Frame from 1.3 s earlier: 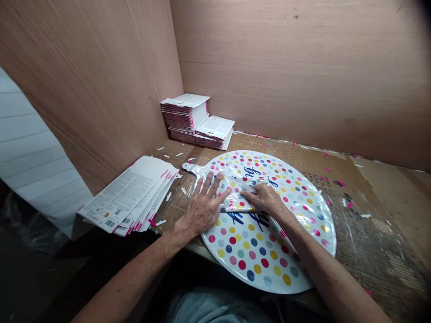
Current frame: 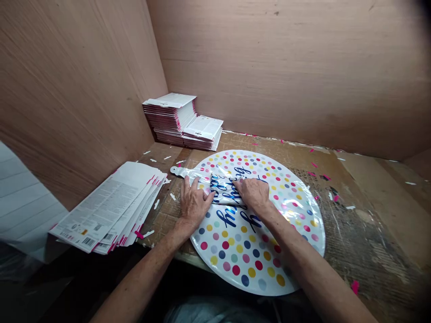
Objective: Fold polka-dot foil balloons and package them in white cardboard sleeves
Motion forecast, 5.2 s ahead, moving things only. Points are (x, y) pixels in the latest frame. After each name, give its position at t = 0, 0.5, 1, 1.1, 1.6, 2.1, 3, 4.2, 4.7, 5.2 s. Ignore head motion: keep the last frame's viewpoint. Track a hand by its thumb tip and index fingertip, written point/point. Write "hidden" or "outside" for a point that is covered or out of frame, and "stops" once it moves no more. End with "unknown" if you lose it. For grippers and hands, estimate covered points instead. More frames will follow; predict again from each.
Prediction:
polka-dot foil birthday balloon: (226, 190) (228, 211) (235, 230) (236, 229) (262, 256) (276, 262) (234, 228) (248, 233) hidden hidden
white cardboard sleeve: (102, 203) (102, 203) (105, 208) (108, 205) (217, 213) (220, 206) (218, 178) (237, 175) (241, 196) (262, 230)
left hand: (214, 193)/(208, 203) (217, 193)/(213, 189) (140, 194)/(135, 198) (137, 195)/(136, 202) (197, 211)/(203, 208) (216, 225)/(218, 214) (219, 199)/(218, 201) (226, 199)/(243, 195) (232, 197)/(255, 196) (254, 216)/(250, 211)
right hand: (236, 181)/(243, 188) (227, 196)/(227, 191) (231, 212)/(243, 217) (231, 211)/(243, 216) (254, 232)/(262, 238) (263, 228)/(268, 236) (238, 205)/(243, 198) (262, 249)/(257, 232) (235, 212)/(222, 203) (272, 264)/(262, 255)

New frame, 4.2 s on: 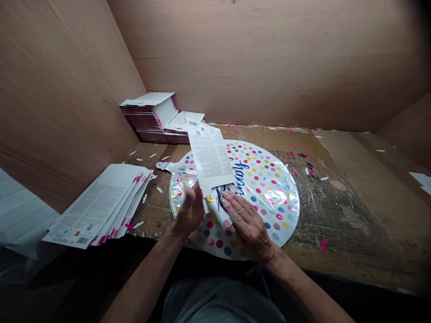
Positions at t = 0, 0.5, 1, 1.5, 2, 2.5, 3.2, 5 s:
white cardboard sleeve: (210, 160) (220, 181) (240, 208) (244, 212) (253, 219) (247, 214) (265, 216) (187, 120)
polka-dot foil birthday balloon: (241, 188) (241, 188) (241, 188) (241, 188) (241, 188) (241, 188) (241, 188) (231, 187)
left hand: (195, 180)/(219, 177) (207, 180)/(232, 178) (233, 197)/(231, 193) (242, 209)/(240, 202) (253, 219)/(250, 212) (254, 257)/(247, 245) (251, 244)/(233, 226) unknown
right hand: (236, 222)/(225, 205) (215, 196)/(203, 190) (247, 233)/(240, 228) (249, 234)/(247, 233) (256, 246)/(264, 247) (267, 264)/(257, 249) (279, 258)/(267, 246) (170, 179)/(169, 179)

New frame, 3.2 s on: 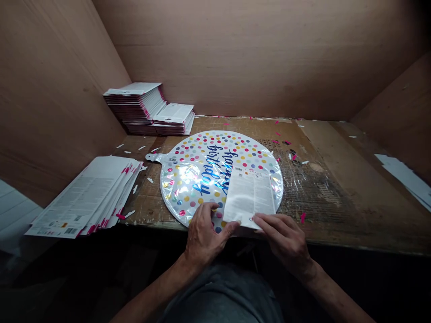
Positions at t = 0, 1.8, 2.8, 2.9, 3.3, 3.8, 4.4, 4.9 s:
white cardboard sleeve: (250, 197) (172, 111) stops
polka-dot foil birthday balloon: (219, 174) (218, 172) (210, 168) (211, 168) (233, 176) (234, 178) (241, 168) (238, 145)
right hand: (261, 229)/(250, 220) (157, 169)/(157, 170) (236, 159)/(238, 165) (240, 161)/(241, 166) (256, 156)/(258, 163) (240, 169)/(238, 160) (264, 208)/(257, 188) (244, 139)/(246, 144)

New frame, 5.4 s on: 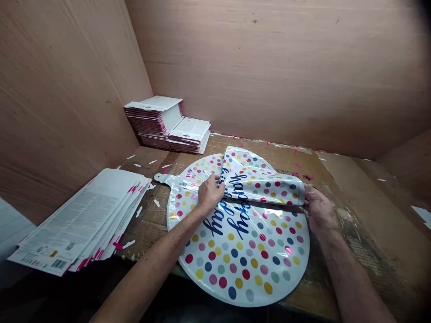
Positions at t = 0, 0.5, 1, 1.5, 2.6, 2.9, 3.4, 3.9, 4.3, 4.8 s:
polka-dot foil birthday balloon: (257, 182) (252, 184) (266, 186) (279, 195) (224, 200) (227, 195) (232, 190) (227, 193) (218, 228) (218, 230)
left hand: (222, 184)/(220, 179) (237, 188)/(232, 176) (238, 192)/(234, 175) (249, 179)/(250, 162) (213, 207)/(214, 190) (209, 201)/(216, 192) (217, 198)/(219, 186) (219, 189)/(215, 187) (196, 196)/(193, 188) unknown
right hand: (302, 186)/(294, 186) (271, 202)/(268, 184) (272, 218)/(267, 220) unknown

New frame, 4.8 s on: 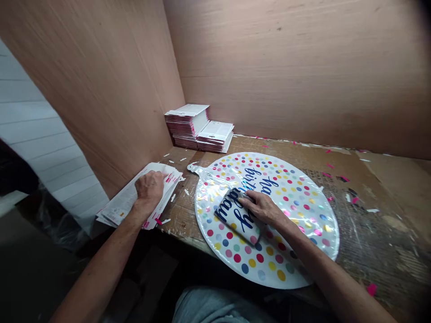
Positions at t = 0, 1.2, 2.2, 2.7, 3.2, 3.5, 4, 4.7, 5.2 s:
polka-dot foil birthday balloon: (239, 217) (247, 225) (251, 212) (250, 218) hidden hidden hidden hidden hidden
white cardboard sleeve: hidden (229, 175) (241, 168) (241, 176) (257, 197) (270, 216) (281, 241) (286, 242) (279, 235)
right hand: (240, 199)/(250, 206) (246, 203)/(251, 208) (261, 193)/(262, 188) (261, 236)/(248, 216) (250, 226)/(242, 220) (261, 246)/(255, 246) (296, 266)/(289, 261) (286, 272)/(295, 276) (295, 297)/(286, 282)

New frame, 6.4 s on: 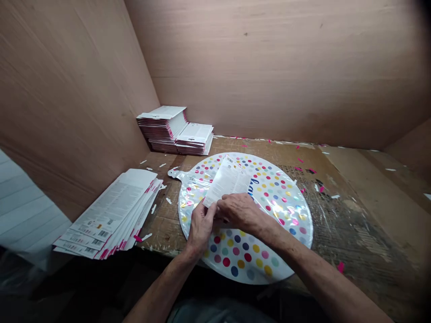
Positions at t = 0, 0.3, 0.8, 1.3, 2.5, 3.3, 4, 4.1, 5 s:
white cardboard sleeve: (228, 187) (208, 159) (197, 133) stops
polka-dot foil birthday balloon: (249, 202) (249, 202) (243, 201) (245, 208) (235, 210) (258, 215) (278, 195) (272, 200) (262, 176)
left hand: (217, 201)/(216, 201) (195, 162)/(194, 166) (186, 174)/(180, 180) unknown
right hand: (221, 208)/(226, 212) (202, 225)/(207, 227) (195, 201)/(202, 209) (171, 192)/(172, 191) (259, 187)/(261, 193) (272, 225)/(269, 203) (277, 259)/(269, 241) (285, 255)/(283, 252) (281, 167)/(281, 171)

